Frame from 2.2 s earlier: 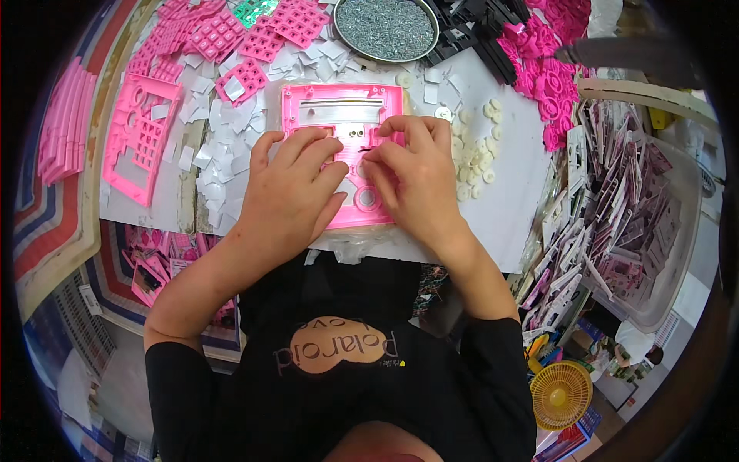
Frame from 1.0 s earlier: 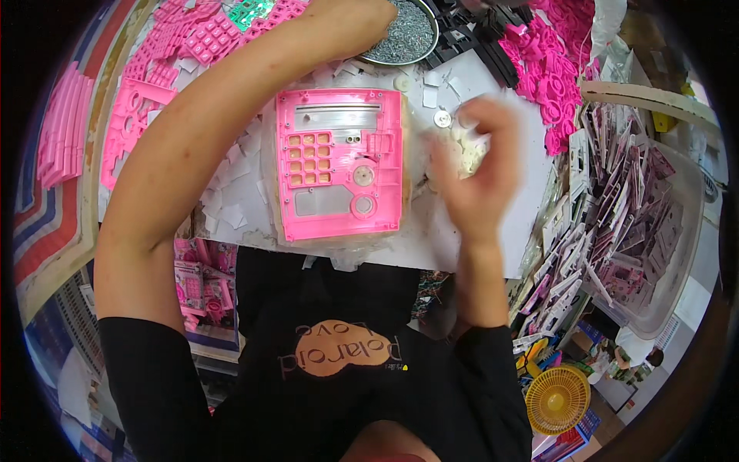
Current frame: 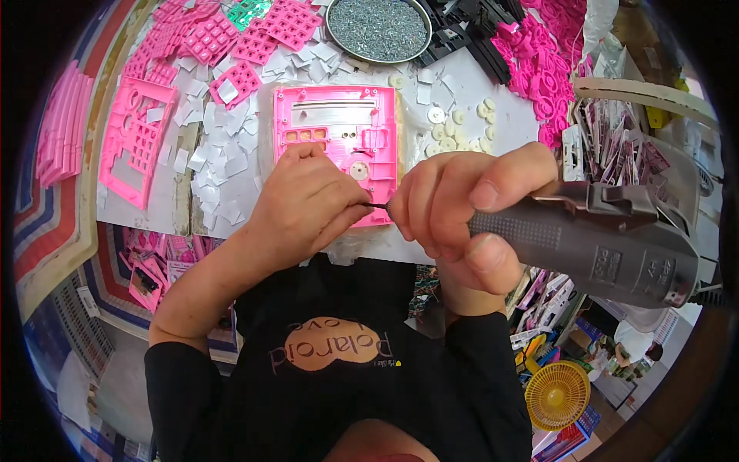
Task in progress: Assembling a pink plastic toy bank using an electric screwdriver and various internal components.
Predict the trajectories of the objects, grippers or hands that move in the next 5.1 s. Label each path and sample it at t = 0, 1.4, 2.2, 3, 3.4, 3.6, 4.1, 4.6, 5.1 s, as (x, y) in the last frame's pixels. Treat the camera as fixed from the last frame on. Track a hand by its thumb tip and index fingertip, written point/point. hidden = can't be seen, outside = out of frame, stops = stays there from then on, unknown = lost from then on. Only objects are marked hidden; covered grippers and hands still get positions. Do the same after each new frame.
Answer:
circuit board with wires: (248, 12) (248, 12) (248, 12) outside outside outside outside (171, 60) (178, 97)
pink keypad button grid: (211, 37) (207, 33) (302, 154) stops
pink keypad button grid: hidden hidden hidden (219, 38) (209, 47) (204, 52) (209, 50) (228, 154) (228, 154)
left hand: (363, 211)/(360, 197) (226, 50)/(214, 35) (182, 162)/(191, 145) outside (236, 26)/outside (197, 58)/(209, 13) (146, 42)/(135, 17) (152, 75)/(171, 52) (145, 111)/(186, 62)
right hand: (472, 264)/(491, 192) (505, 90)/(604, 82) (313, 160)/(307, 116) (311, 235)/(293, 165) outside (241, 2)/outside outside (279, 79)/(264, 61) (316, 97)/(301, 90)

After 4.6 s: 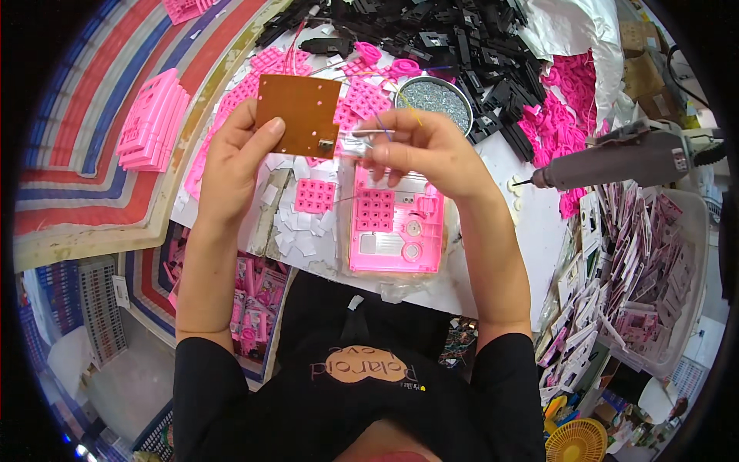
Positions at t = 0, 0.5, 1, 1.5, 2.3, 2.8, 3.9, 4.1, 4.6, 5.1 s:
circuit board with wires: (298, 115) (298, 144) (297, 154) (354, 244) (379, 299) (368, 294) (381, 207) stops
left hand: (278, 120)/(291, 107) (266, 145)/(298, 118) (266, 155)/(295, 134) (332, 248)/(343, 232) (358, 292)/(373, 280) (359, 308)/(372, 286) (371, 262)/(370, 227) (375, 267)/(372, 226) (405, 129)/(403, 119) (427, 96)/(413, 96)
right hand: (372, 150)/(358, 135) (392, 167)/(381, 161) (388, 162)/(346, 153) (487, 303)/(491, 274) (394, 305)/(383, 284) (381, 302)/(378, 283) (389, 180)/(390, 149) (396, 225)/(395, 193) (379, 252)/(384, 213) (501, 221)/(527, 168)

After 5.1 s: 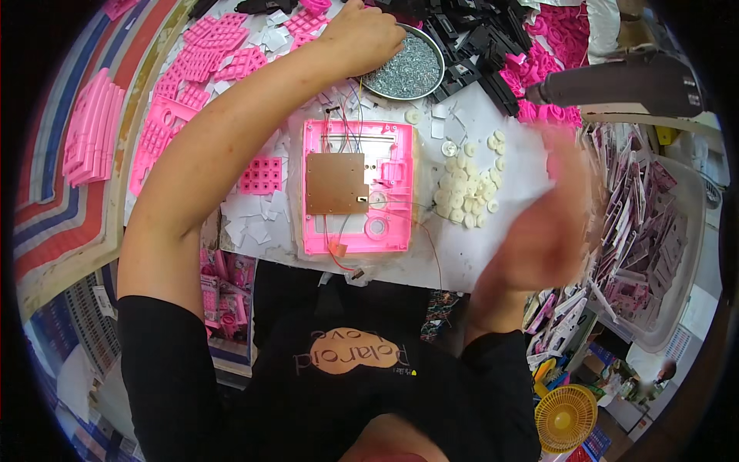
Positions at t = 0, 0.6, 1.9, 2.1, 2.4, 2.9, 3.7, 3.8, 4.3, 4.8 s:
grey electric screwdriver: (618, 84) (581, 161) (518, 158) (493, 152) (479, 149) (528, 228) (526, 267) (520, 268) (476, 220) (472, 216)
left hand: (390, 45)/(374, 45) (377, 155)/(375, 145) (386, 46)/(373, 45) (381, 41)/(366, 47) (333, 185)/(326, 176) (346, 224)/(340, 213) (333, 248)/(320, 232) (334, 251)/(320, 234) (294, 216)/(268, 217) (328, 230)/(318, 222)
right hand: (487, 204)/(525, 135) (518, 158)/(513, 88) (389, 157)/(405, 120) (366, 157)/(384, 125) (353, 154)/(373, 135) (403, 240)/(411, 171) (391, 303)/(402, 233) (382, 307)/(393, 238) (336, 221)/(355, 188) (324, 234)/(343, 204)

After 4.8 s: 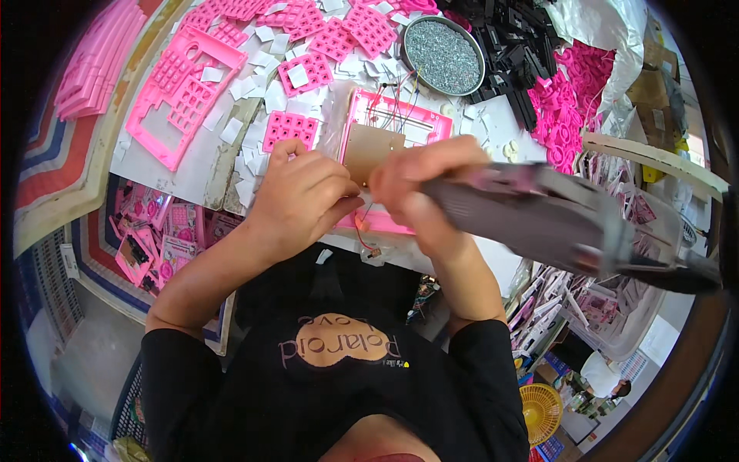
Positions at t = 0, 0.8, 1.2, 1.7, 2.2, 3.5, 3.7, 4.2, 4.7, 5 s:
grey electric screwdriver: (522, 214) (522, 133) (494, 118) (575, 67) (649, 124) stops
left hand: (355, 204)/(349, 194) (356, 253)/(369, 239) (305, 218)/(310, 208) (353, 228)/(349, 213) (353, 209)/(354, 197) (338, 199)/(344, 189) (341, 199)/(346, 190) (345, 199)/(349, 189) (336, 199)/(347, 187) (343, 198)/(345, 189)
right hand: (400, 205)/(422, 179) (385, 112)/(403, 91) (347, 118)/(366, 107) (452, 99)/(488, 46) (372, 204)/(361, 182) (372, 191)/(376, 184) (372, 190)/(376, 182) (372, 191)/(375, 181) (372, 194)/(374, 184) (371, 187)/(376, 174)

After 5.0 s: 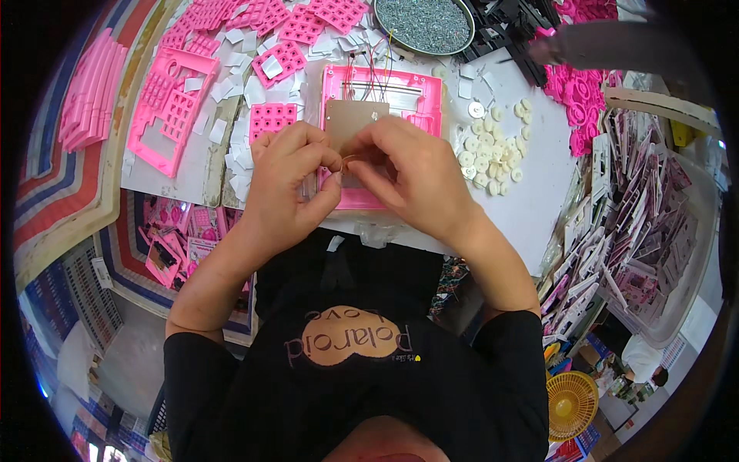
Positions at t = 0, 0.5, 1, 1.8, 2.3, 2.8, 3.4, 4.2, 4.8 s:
left hand: (332, 180)/(330, 170) (337, 175)/(338, 169) (345, 159)/(348, 165) (339, 185)/(346, 172) (336, 175)/(344, 164) (340, 173)/(335, 169) (327, 177)/(325, 158) (314, 213)/(301, 206) (303, 156)/(309, 158)
right hand: (357, 164)/(359, 149) (357, 180)/(359, 163) (354, 199)/(355, 182) (364, 190)/(368, 175) (362, 193)/(363, 180) (364, 198)/(356, 180) (374, 215)/(356, 188) (374, 214)/(347, 185) (374, 216)/(339, 178)

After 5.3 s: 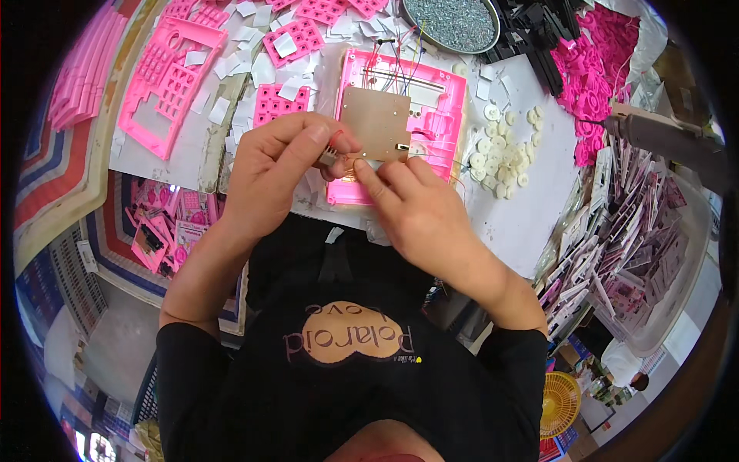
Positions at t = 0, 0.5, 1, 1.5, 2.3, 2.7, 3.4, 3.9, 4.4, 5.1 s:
left hand: (318, 131)/(345, 145) (363, 164)/(376, 149) (346, 161)/(349, 144) (351, 154)/(352, 133) (383, 235)/(415, 204) (383, 234)/(416, 203) (378, 68)/(373, 48) (377, 53)/(374, 42) (362, 68)/(358, 53) (398, 87)/(400, 81)
right hand: (385, 209)/(360, 167) (393, 168)/(393, 130) (431, 207)/(435, 197) (426, 206)/(437, 198) (426, 207)/(433, 198) (421, 107)/(424, 92) (411, 94)/(418, 88) (406, 114)/(391, 83) (421, 62)/(413, 47) (419, 145)/(421, 137)

